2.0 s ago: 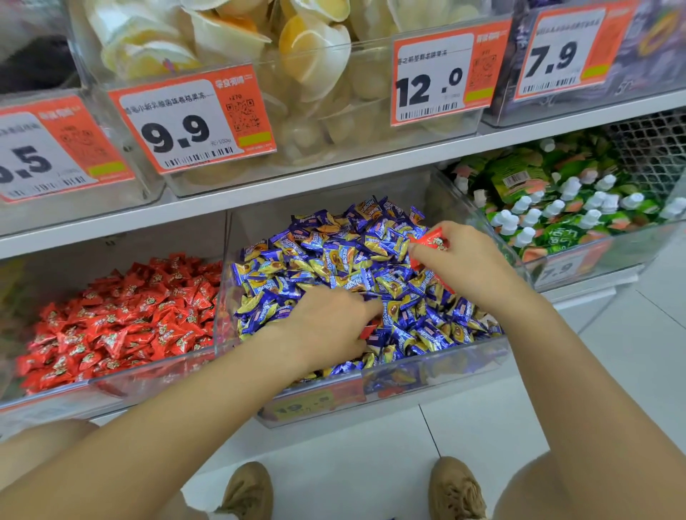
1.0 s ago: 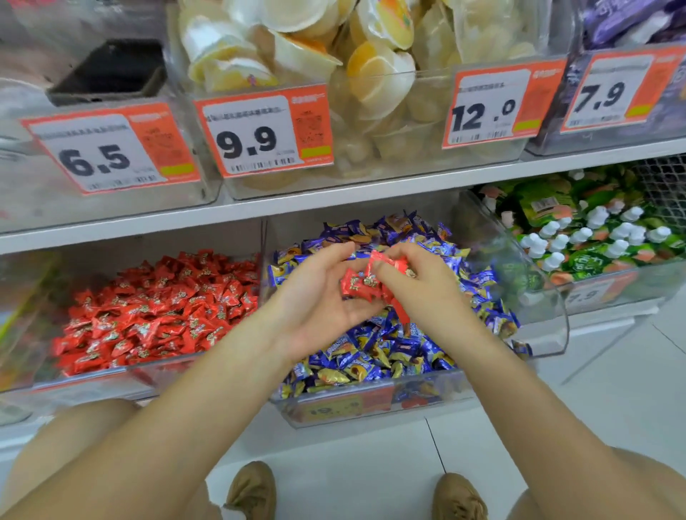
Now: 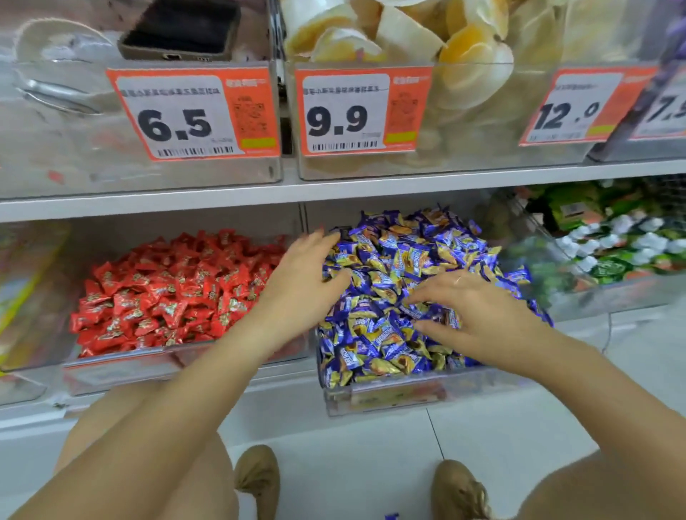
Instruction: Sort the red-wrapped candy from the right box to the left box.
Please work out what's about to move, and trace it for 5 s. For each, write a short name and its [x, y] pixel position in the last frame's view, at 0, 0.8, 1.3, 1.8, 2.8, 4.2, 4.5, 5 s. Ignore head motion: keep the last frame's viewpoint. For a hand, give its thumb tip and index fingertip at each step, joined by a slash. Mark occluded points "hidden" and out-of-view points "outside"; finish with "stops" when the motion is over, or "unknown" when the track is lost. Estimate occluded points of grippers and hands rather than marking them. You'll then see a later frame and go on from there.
red-wrapped candy: hidden hidden hidden hidden [395, 308] [332, 269] stops
left hand: [346, 266]/[341, 224] [322, 270]/[346, 239] [332, 269]/[349, 248] [323, 265]/[345, 249] [329, 263]/[348, 254] [337, 268]/[348, 262] [340, 267]/[351, 258] [340, 265]/[352, 258]
right hand: [414, 321]/[402, 302] [441, 299]/[425, 275] [349, 372]/[345, 329] [379, 317]/[358, 282] [396, 313]/[392, 304] [412, 308]/[395, 297] [413, 316]/[406, 308] [436, 277]/[453, 285]

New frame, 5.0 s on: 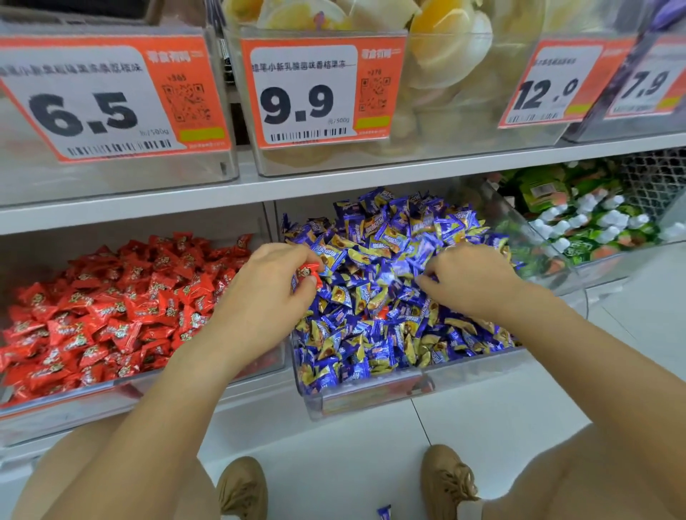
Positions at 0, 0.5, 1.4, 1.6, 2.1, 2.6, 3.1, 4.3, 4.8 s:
bunch of red-wrapped candies: hidden hidden [365, 275] [365, 275] [375, 277] [385, 279] [396, 282] [421, 268] [422, 262]
bunch of red-wrapped candies: hidden hidden [379, 302] [379, 302] [379, 302] [379, 302] [379, 302] [389, 297] [400, 279]
left hand: [314, 268]/[326, 259] [314, 266]/[324, 259] [320, 282]/[331, 275] [338, 285]/[326, 301] [364, 283]/[386, 261] [379, 315]/[385, 291] [364, 283]/[374, 270] [370, 309]/[356, 294] [396, 294]/[385, 281]
right hand: [415, 271]/[433, 277] [354, 316]/[306, 289] [422, 264]/[433, 278] [387, 294]/[368, 279] [421, 282]/[409, 284] [393, 305]/[376, 290] [410, 274]/[398, 263] [399, 272]/[424, 268] [398, 265]/[411, 270]

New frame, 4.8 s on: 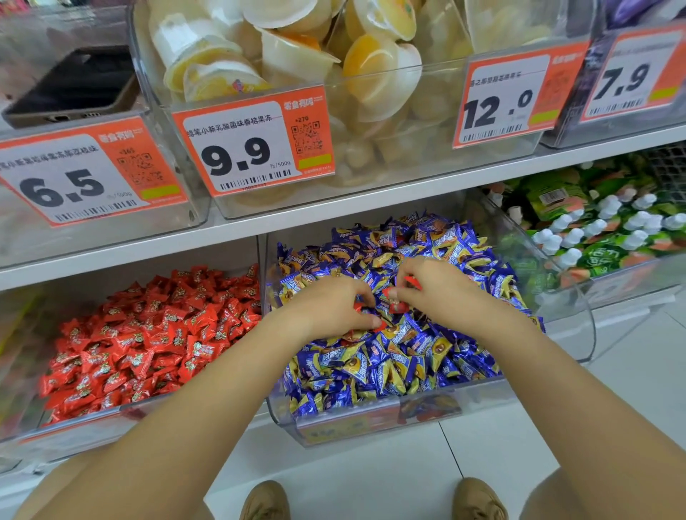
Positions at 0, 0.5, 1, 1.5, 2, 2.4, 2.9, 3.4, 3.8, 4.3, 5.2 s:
bunch of red-wrapped candies: [408, 284] [423, 267] hidden hidden hidden hidden hidden hidden hidden hidden hidden
bunch of red-wrapped candies: [361, 307] [357, 293] hidden hidden hidden hidden hidden hidden hidden hidden hidden
left hand: [384, 317]/[376, 304] [379, 307]/[354, 300] [163, 305]/[172, 305] [224, 304]/[236, 296] [334, 367]/[344, 304] [344, 398]/[376, 348] [323, 285]/[334, 279] [375, 379]/[384, 320] [351, 350]/[381, 317] [353, 311]/[358, 252] [342, 329]/[361, 303]
right hand: [385, 288]/[400, 292] [398, 267]/[402, 266] [182, 308]/[178, 309] [332, 295]/[326, 295] [358, 329]/[350, 307] [404, 291]/[394, 273] [366, 335]/[357, 322] [385, 306]/[388, 310] [378, 335]/[371, 320] [361, 317]/[366, 307] [360, 358]/[351, 329]

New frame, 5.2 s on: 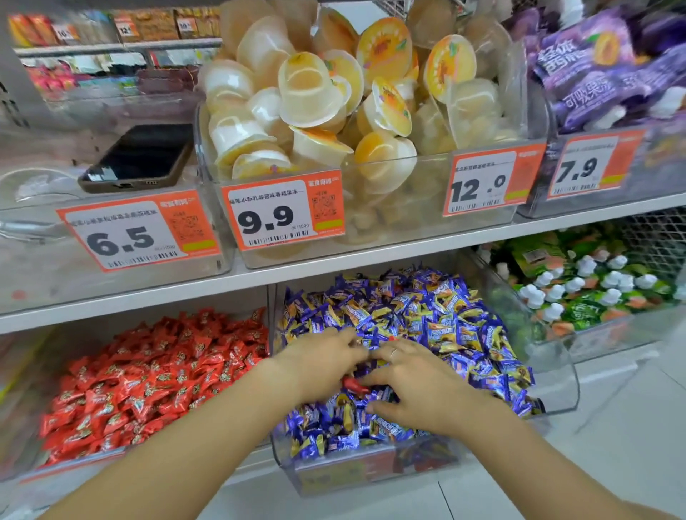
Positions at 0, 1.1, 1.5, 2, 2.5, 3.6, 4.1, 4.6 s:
red-wrapped candy: [355, 385] [349, 330] hidden hidden hidden hidden hidden hidden
red-wrapped candy: hidden [429, 346] [420, 349] [413, 370] [352, 331] [336, 316] [327, 311] [323, 318]
left hand: [343, 374]/[361, 348] [352, 331]/[357, 330] [429, 352]/[421, 335] [416, 381]/[416, 346] [354, 341]/[361, 331] [354, 311]/[340, 300] [347, 306]/[338, 305] [343, 312]/[332, 315]
right hand: [361, 403]/[351, 374] [437, 314]/[441, 321] [453, 317]/[448, 317] [403, 293]/[394, 291] [386, 298]/[390, 293] [391, 287]/[388, 288] [364, 318]/[361, 323] [419, 300]/[401, 297]

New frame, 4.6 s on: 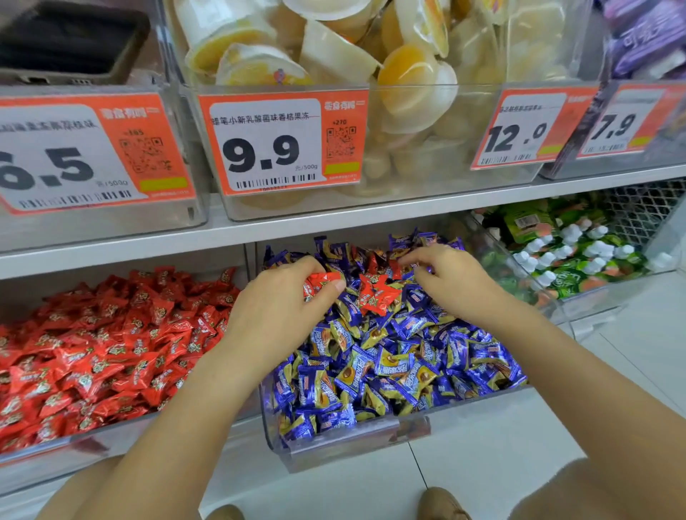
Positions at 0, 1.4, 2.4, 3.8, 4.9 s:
handful of red-wrapped candies: [376, 294] [376, 294] [345, 389] [302, 329] [66, 320]
handful of red-wrapped candies: hidden [407, 319] [375, 367] [331, 384] [164, 307]
left hand: [343, 276]/[327, 280] [352, 339]/[360, 310] [353, 386]/[348, 348] [308, 340]/[323, 314] [94, 321]/[99, 313]
right hand: [419, 265]/[397, 260] [406, 302]/[389, 323] [366, 372]/[366, 360] [319, 397]/[300, 354] [155, 323]/[137, 298]

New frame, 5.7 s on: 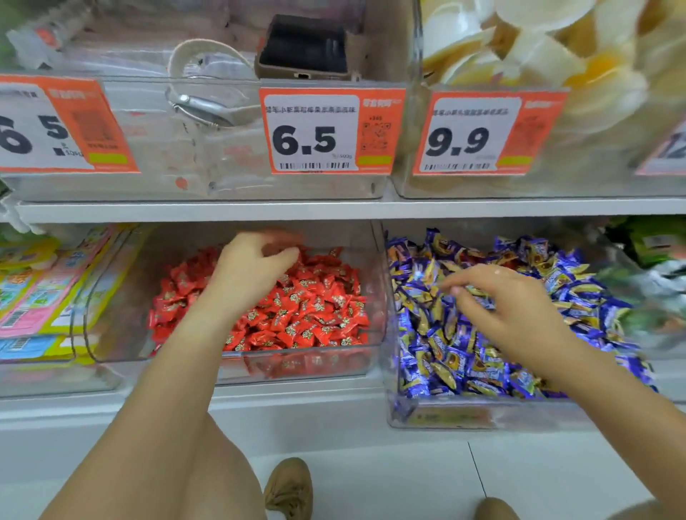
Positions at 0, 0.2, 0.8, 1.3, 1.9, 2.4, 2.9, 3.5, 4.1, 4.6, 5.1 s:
bunch of red-wrapped candies: hidden hidden hidden hidden hidden hidden [492, 314] [467, 324] [450, 307] [453, 264] [468, 286]
red-wrapped candy: hidden hidden hidden hidden hidden hidden hidden [492, 288] [480, 286] [513, 283] hidden
left hand: [296, 247]/[306, 236] [431, 261]/[449, 262] [454, 268]/[460, 266] [452, 254]/[465, 258] [479, 263]/[493, 260] [524, 304]/[511, 304] [524, 343]/[499, 291] [494, 371]/[477, 332] [476, 334]/[463, 275] [459, 276]/[452, 268] [455, 287]/[474, 285]
right hand: [453, 290]/[435, 286] [539, 290]/[525, 284] [458, 241]/[463, 247] [473, 290]/[452, 284] [535, 282]/[509, 275] [527, 301]/[517, 302] [538, 392]/[503, 313] [531, 339]/[514, 285] [483, 293]/[479, 284] [505, 276]/[502, 283] [494, 291]/[479, 283]

